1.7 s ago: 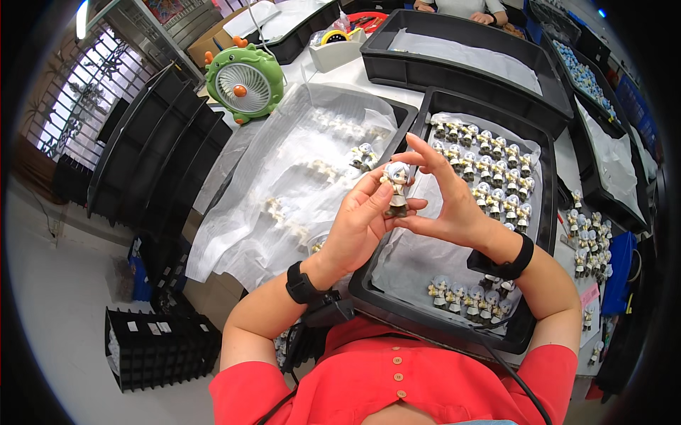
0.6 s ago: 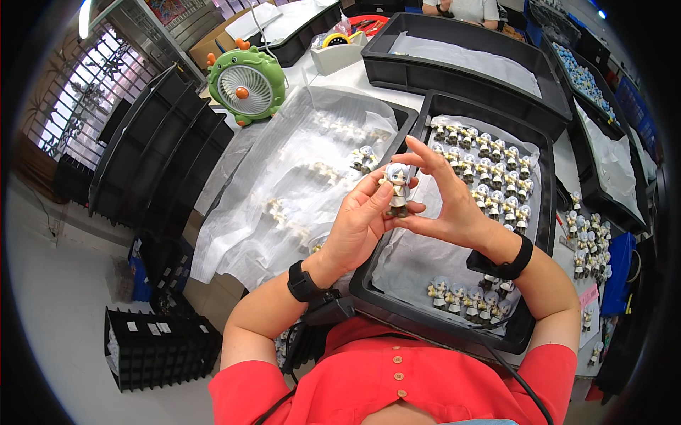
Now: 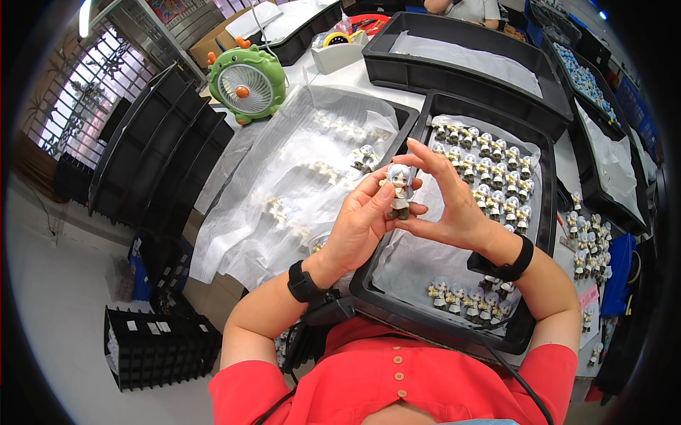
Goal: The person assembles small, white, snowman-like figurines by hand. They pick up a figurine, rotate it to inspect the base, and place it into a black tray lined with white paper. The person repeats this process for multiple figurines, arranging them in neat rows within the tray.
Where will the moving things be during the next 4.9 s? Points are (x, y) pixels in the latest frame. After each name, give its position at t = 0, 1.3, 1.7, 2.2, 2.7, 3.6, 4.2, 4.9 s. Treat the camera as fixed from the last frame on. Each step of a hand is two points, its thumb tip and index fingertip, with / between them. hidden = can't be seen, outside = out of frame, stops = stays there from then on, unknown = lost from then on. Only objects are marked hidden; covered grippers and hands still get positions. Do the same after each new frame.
left hand: (387, 183)/(404, 164) (374, 173)/(395, 160) (372, 173)/(392, 159) (374, 174)/(394, 160) (383, 181)/(396, 162) (408, 201)/(413, 177) (411, 205)/(413, 180) (404, 201)/(403, 166)
right hand: (404, 220)/(411, 141) (407, 214)/(419, 134) (406, 214)/(419, 132) (407, 216)/(417, 132) (409, 216)/(417, 135) (402, 227)/(397, 163) (401, 228)/(395, 165) (405, 219)/(409, 147)

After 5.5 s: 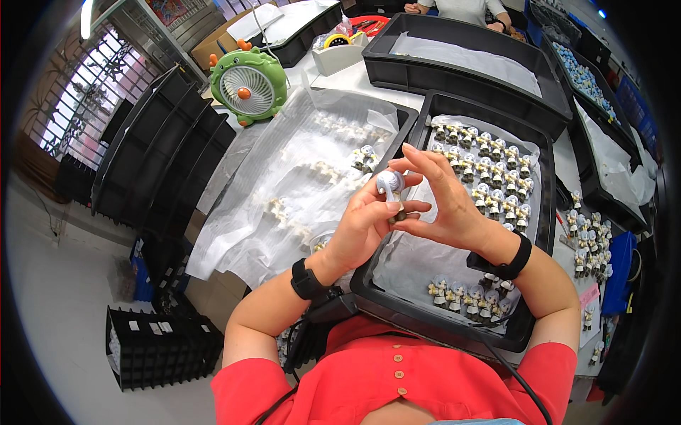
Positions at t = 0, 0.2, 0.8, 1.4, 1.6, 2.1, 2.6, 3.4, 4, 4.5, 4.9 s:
white-haired figurine: (393, 194) (395, 197) (396, 197) (396, 197) (397, 195) (352, 161) (336, 129) (349, 149) stops
left hand: (397, 204)/(408, 167) (393, 212)/(411, 167) (393, 202)/(414, 167) (389, 192)/(414, 167) (391, 188)/(411, 167) (355, 156)/(358, 144) (342, 133)/(342, 125) (349, 156)/(343, 142) (353, 154)/(347, 143) (348, 150)/(339, 136) (418, 230)/(425, 202)
right hand: (404, 222)/(403, 148) (403, 227)/(400, 154) (401, 223)/(401, 150) (401, 223)/(401, 149) (404, 221)/(401, 150) (407, 211)/(411, 137) (419, 187)/(428, 120) (433, 162)/(434, 114) (430, 167)/(424, 131) (457, 153)/(461, 129) (462, 176)/(465, 150)

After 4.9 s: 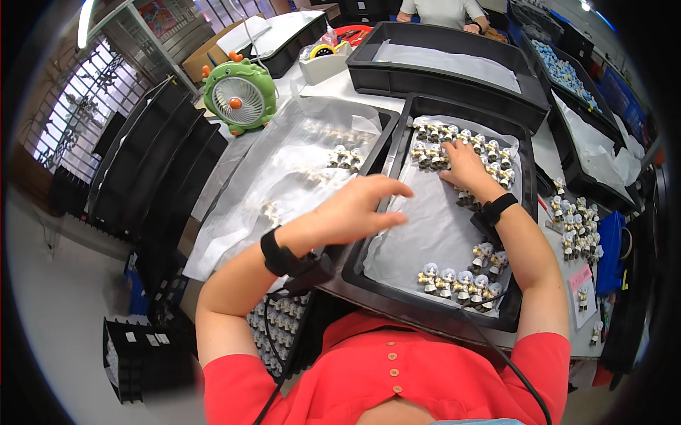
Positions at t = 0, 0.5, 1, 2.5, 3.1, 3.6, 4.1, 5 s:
white-haired figurine: hidden (436, 148) (392, 170) (387, 164) (382, 172) (381, 172) (380, 167) (382, 163)
left hand: (402, 219)/(408, 193) (399, 182)/(398, 159) (394, 185)/(387, 154) (378, 174)/(383, 149) (390, 184)/(398, 171) (378, 183)/(402, 160) (376, 173)/(403, 158) (370, 169)/(388, 165)
right hand: (445, 173)/(447, 148) (423, 159)/(423, 136) (399, 187)/(391, 146) (390, 205)/(393, 130) (389, 211)/(380, 157) (387, 216)/(385, 144) (387, 213)/(387, 136) (388, 205)/(381, 151)

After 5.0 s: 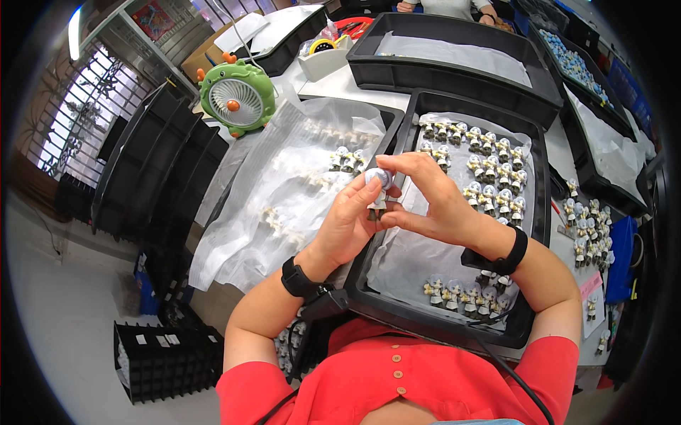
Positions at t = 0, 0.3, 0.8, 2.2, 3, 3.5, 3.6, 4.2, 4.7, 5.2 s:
white-haired figurine: (377, 192) (331, 151) (314, 135) (305, 160) stops
white-haired figurine: (442, 157) hidden hidden (425, 142) (387, 181) stops
left hand: (371, 179)/(391, 172) (335, 132)/(335, 118) (324, 139)/(317, 129) (338, 151)/(333, 130) (395, 202)/(380, 156) (391, 202)/(385, 161) (391, 202)/(383, 159) (379, 195)/(371, 180) (370, 183)/(373, 175) (371, 186)/(373, 175)
right hand: (391, 218)/(383, 161) (397, 202)/(391, 148) (409, 178)/(406, 128) (434, 162)/(427, 121) (392, 218)/(384, 162) (393, 229)/(386, 165) (393, 228)/(386, 164) (392, 221)/(388, 160) stops

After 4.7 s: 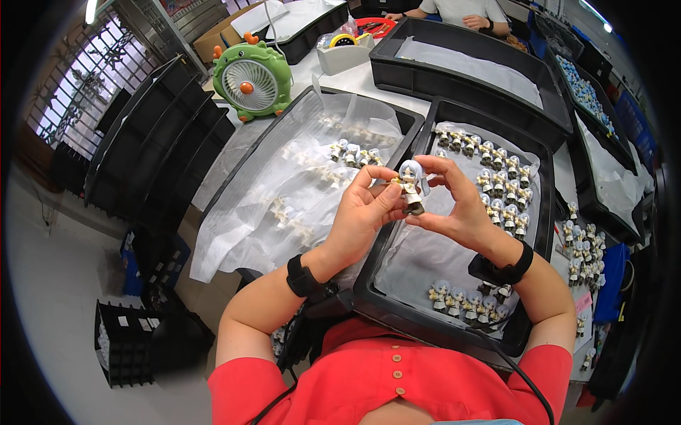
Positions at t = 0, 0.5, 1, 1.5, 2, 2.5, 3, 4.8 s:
left hand: (393, 184)/(395, 176) (393, 186)/(395, 176) (399, 190)/(397, 176) (404, 194)/(396, 178) (404, 193)/(396, 180) (407, 195)/(398, 182) (409, 197)/(400, 182) (392, 181)/(402, 157)
right hand: (411, 220)/(418, 159) (409, 220)/(418, 162) (412, 220)/(417, 165) (412, 220)/(415, 170) (411, 221)/(415, 172) (410, 221)/(412, 173) (410, 222)/(413, 170) (409, 222)/(414, 162)

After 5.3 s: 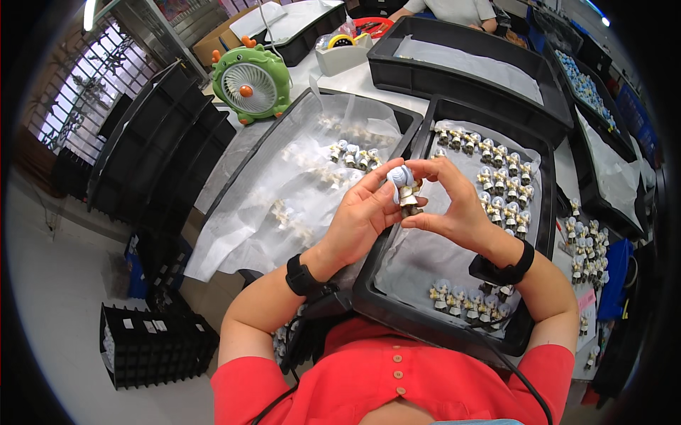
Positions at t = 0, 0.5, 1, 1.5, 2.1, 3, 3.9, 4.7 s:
white-haired figurine: (404, 189) (413, 184) (322, 100) (328, 139) (329, 141) (329, 149) stops
white-haired figurine: (438, 154) (438, 154) (438, 154) (438, 154) (438, 154) (453, 169) (446, 160) (417, 201)
left hand: (389, 181)/(403, 159) (393, 181)/(413, 158) (322, 98)/(322, 87) (328, 145)/(322, 132) (335, 139)/(332, 127) (441, 239)/(450, 226) (406, 193)/(405, 168) (413, 202)/(405, 157)
right hand: (407, 223)/(410, 165) (414, 219)/(418, 161) (437, 178)/(438, 144) (449, 155)/(451, 137) (457, 168)/(458, 152) (446, 179)/(447, 165) (443, 157)/(440, 133) (423, 196)/(406, 168)

